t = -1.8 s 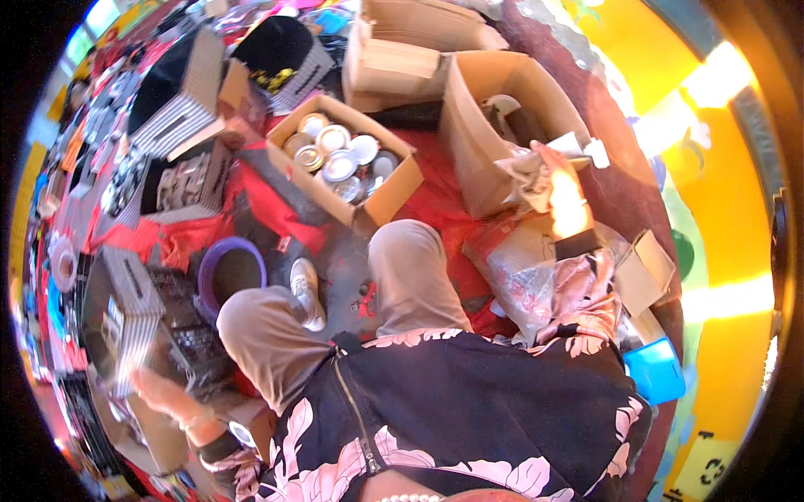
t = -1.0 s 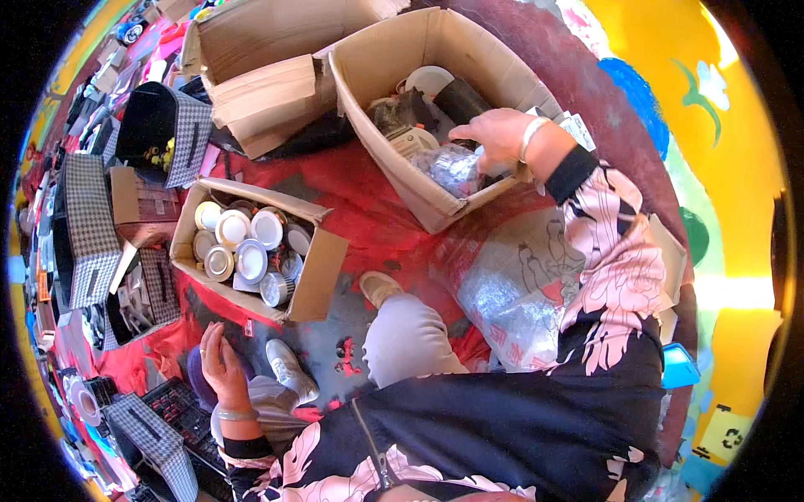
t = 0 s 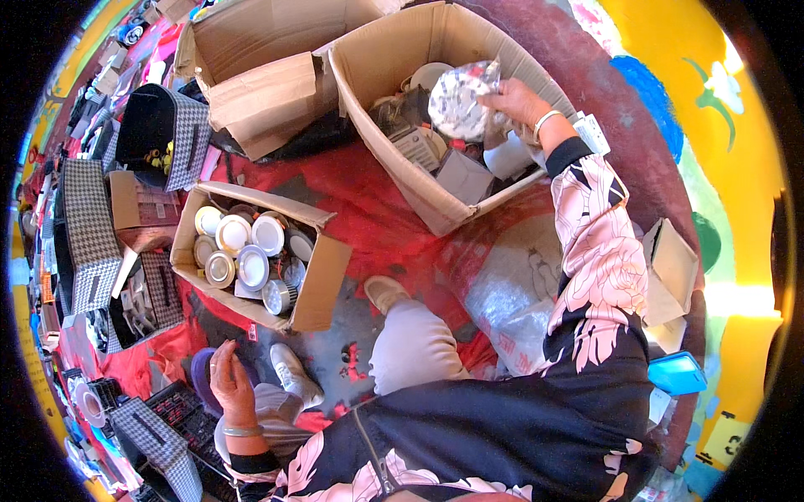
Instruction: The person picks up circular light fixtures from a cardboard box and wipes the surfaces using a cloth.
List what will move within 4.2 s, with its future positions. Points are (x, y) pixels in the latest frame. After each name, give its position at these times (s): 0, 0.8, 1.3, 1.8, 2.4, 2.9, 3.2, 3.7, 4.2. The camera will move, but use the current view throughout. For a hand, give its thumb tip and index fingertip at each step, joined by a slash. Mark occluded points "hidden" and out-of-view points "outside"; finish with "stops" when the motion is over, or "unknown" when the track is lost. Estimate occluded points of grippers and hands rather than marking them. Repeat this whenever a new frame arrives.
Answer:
white round downlight with orange clips: (430, 77) (430, 77) (430, 77) (430, 77) (430, 77) (351, 128) (363, 129) (385, 102) (214, 247)
gray wiping cloth: (505, 128) (440, 106) (434, 156) (443, 177) (456, 211) (442, 172) (434, 151) (422, 121) (309, 323)
plastic-wrapped round light fixture: (461, 102) (404, 74) (335, 193) (335, 193) (335, 193) (335, 193) (335, 193) (335, 193) hidden
large open cardboard box of assorted fixtures: (446, 115) (446, 115) (446, 115) (435, 127) (389, 155) stops
left hand: (232, 358)/(231, 345) (233, 354)/(235, 343) (237, 361)/(237, 349) (237, 369)/(237, 355) (245, 371)/(245, 357) (257, 370)/(255, 354) (252, 371)/(250, 353) (256, 383)/(252, 368) (241, 379)/(240, 348)
right hand: (477, 101)/(477, 101) (416, 71)/(428, 76) (377, 148)/(399, 150) (441, 223)/(448, 210) (412, 210)/(421, 204) (353, 114)/(343, 106) (371, 112)/(369, 112) (412, 103)/(411, 94) (266, 271)/(257, 259)

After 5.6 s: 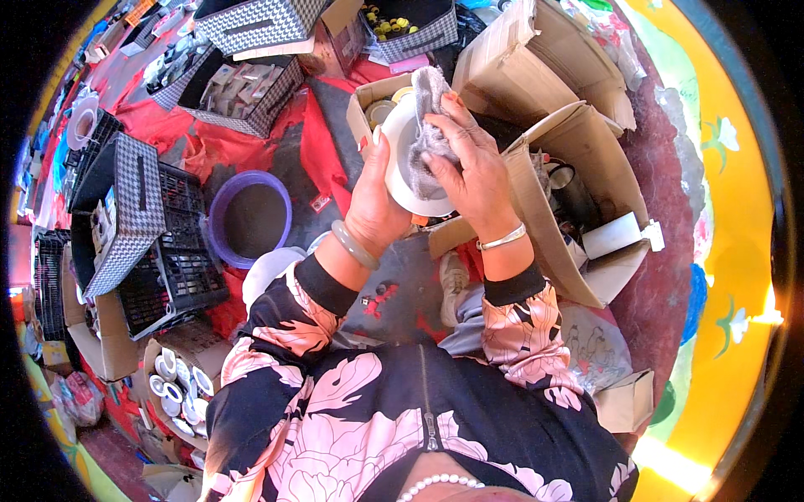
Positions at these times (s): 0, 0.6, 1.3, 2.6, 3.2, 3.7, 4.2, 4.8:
white round downlight with orange clips: (412, 156) (431, 161) (437, 184) (421, 152) (438, 138) (417, 131) (400, 128) (416, 149)
gray wiping cloth: (428, 132) (417, 141) (414, 142) (482, 148) (390, 143) (397, 140) (369, 179) (474, 125)
left hand: (376, 128)/(421, 111) (374, 136)/(425, 121) (382, 147)/(437, 145) (339, 128)/(411, 114) (347, 139)/(401, 126) (334, 132)/(397, 116) (313, 127)/(384, 111) (344, 123)/(408, 107)
right hand: (427, 155)/(434, 121) (433, 159)/(423, 120) (446, 158)/(429, 130) (494, 135)/(503, 102) (396, 171)/(377, 124) (396, 192)/(381, 150) (385, 195)/(363, 164) (472, 138)/(480, 115)

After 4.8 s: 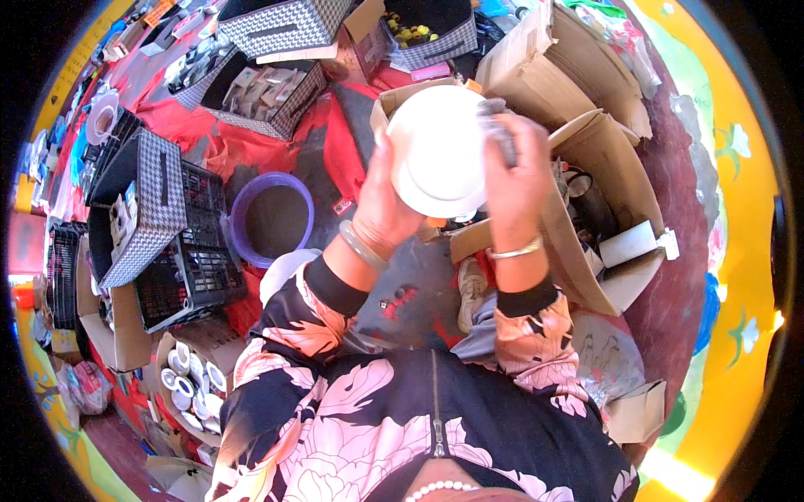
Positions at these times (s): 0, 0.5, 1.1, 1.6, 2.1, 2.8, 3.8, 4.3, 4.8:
white round downlight with orange clips: (440, 151) (406, 127) (412, 129) (396, 123) (462, 171) (441, 151) (402, 119) (433, 138) (459, 149)
gray wiping cloth: (495, 129) (445, 195) (455, 138) (476, 168) (511, 133) (518, 154) (525, 168) (486, 181) (512, 191)
left hand: (371, 125)/(431, 112) (337, 109)/(389, 90) (342, 113)/(396, 92) (324, 111)/(377, 88) (457, 206)/(467, 148) (428, 181)/(438, 135) (383, 155)/(393, 110) (413, 175)/(426, 126) (431, 168)/(434, 117)
right hand: (493, 142)/(501, 119) (462, 197)/(443, 199) (444, 170)/(442, 143) (484, 167)/(473, 151) (503, 141)/(517, 122) (536, 142)/(539, 126) (538, 151)/(533, 142) (505, 150)/(497, 122) (517, 155)/(524, 137)

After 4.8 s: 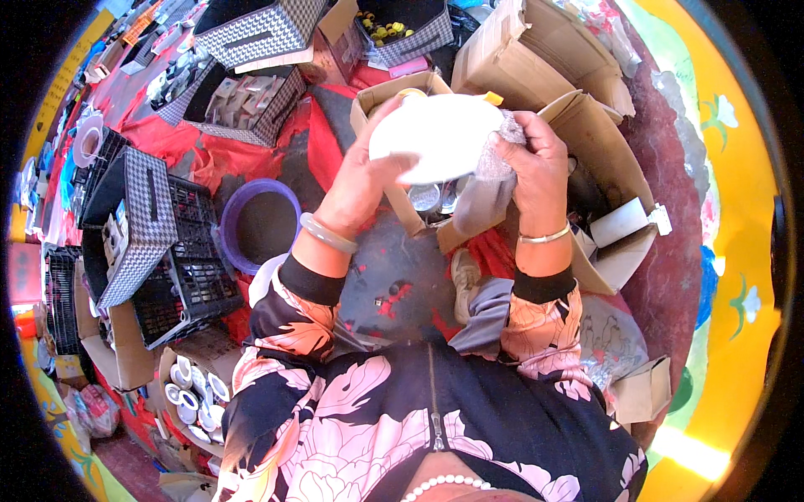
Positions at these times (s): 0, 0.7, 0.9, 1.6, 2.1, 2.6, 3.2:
white round downlight with orange clips: (435, 138) (363, 119) (378, 120) (445, 180) (446, 186) (444, 202) (440, 214)
gray wiping cloth: (491, 176) (418, 179) (488, 180) (495, 148) (537, 125) (523, 150) (446, 179)
left hand: (407, 160)/(408, 110) (354, 121)/(370, 108) (391, 140)/(390, 112) (439, 201)/(453, 172) (433, 208)/(447, 177) (432, 219)/(449, 192) (435, 226)/(452, 202)
right hand: (493, 139)/(499, 121) (421, 186)/(405, 170) (556, 125)/(545, 105) (510, 145)/(504, 125) (562, 128)/(561, 117) (556, 137)/(558, 137) (473, 183)/(477, 177)

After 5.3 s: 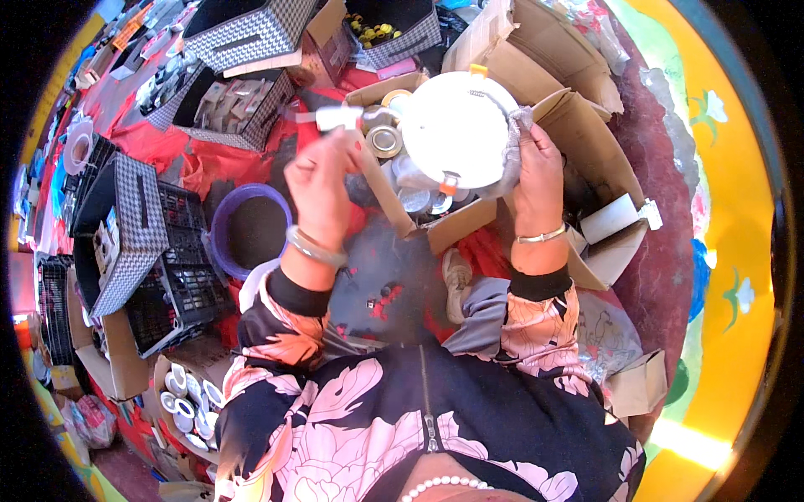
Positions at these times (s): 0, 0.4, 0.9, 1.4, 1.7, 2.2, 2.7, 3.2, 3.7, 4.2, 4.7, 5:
white round downlight with orange clips: (459, 131) (412, 129) (425, 148) (415, 146) (411, 139) (429, 152) (419, 151) (417, 161) (429, 190) (432, 221) (425, 197) (431, 225)
gray wiping cloth: (511, 157) (465, 162) (484, 172) (476, 170) (473, 170) (486, 173) (486, 184) (539, 134) (487, 213) (483, 223) (489, 202) (481, 226)
left hand: (347, 134)/(360, 162) (394, 137)/(394, 111) (411, 168)/(413, 134) (398, 157)/(396, 125) (390, 148)/(387, 115) (417, 167)/(419, 131) (402, 160)/(401, 131) (400, 167)/(402, 138) (425, 207)/(436, 173) (429, 235)/(439, 209) (417, 211)/(429, 176) (430, 238)/(441, 215)
right hand: (515, 123)/(502, 119) (474, 137)/(462, 120) (489, 137)/(476, 123) (478, 131)/(461, 115) (475, 141)/(461, 113) (492, 136)/(477, 123) (482, 160)/(471, 156) (573, 131)/(564, 115) (479, 179)/(471, 180) (450, 195)/(451, 193) (472, 184)/(469, 191) (449, 196)/(459, 196)

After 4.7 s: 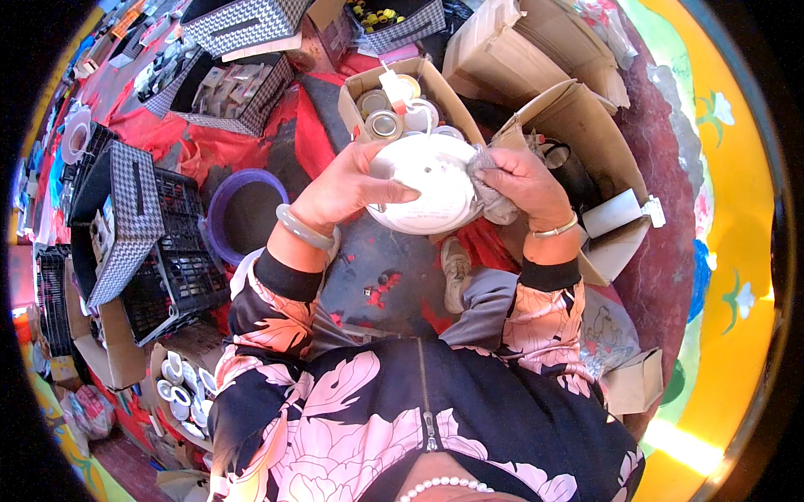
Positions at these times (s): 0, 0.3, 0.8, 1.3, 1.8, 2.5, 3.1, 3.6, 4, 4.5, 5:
white round downlight with orange clips: (425, 183) (430, 212) (424, 177) (404, 104) (416, 129) (439, 177) (403, 124) (408, 121) (410, 121) (408, 124) (393, 118)
gray wiping cloth: (491, 191) (483, 215) (491, 182) (455, 169) (512, 125) (502, 175) (483, 162) (436, 109) (389, 132) (399, 148) (563, 131)
left hand: (416, 197)/(430, 161) (429, 226)/(441, 203) (415, 178)/(423, 140) (391, 127)/(394, 98) (402, 153)/(403, 114) (423, 206)/(440, 165) (376, 135)/(380, 103) (346, 104)/(388, 90) (354, 124)/(386, 104) (343, 123)/(384, 106) (333, 102)/(371, 88)
right hand: (474, 171)/(471, 178) (450, 182)/(461, 183) (480, 154)/(466, 151) (469, 136)/(454, 135) (527, 134)/(528, 113) (489, 148)/(482, 125) (495, 126)/(483, 125) (426, 127)/(444, 82) (405, 157)/(397, 107) (415, 155)/(395, 118) (582, 110)/(580, 90)

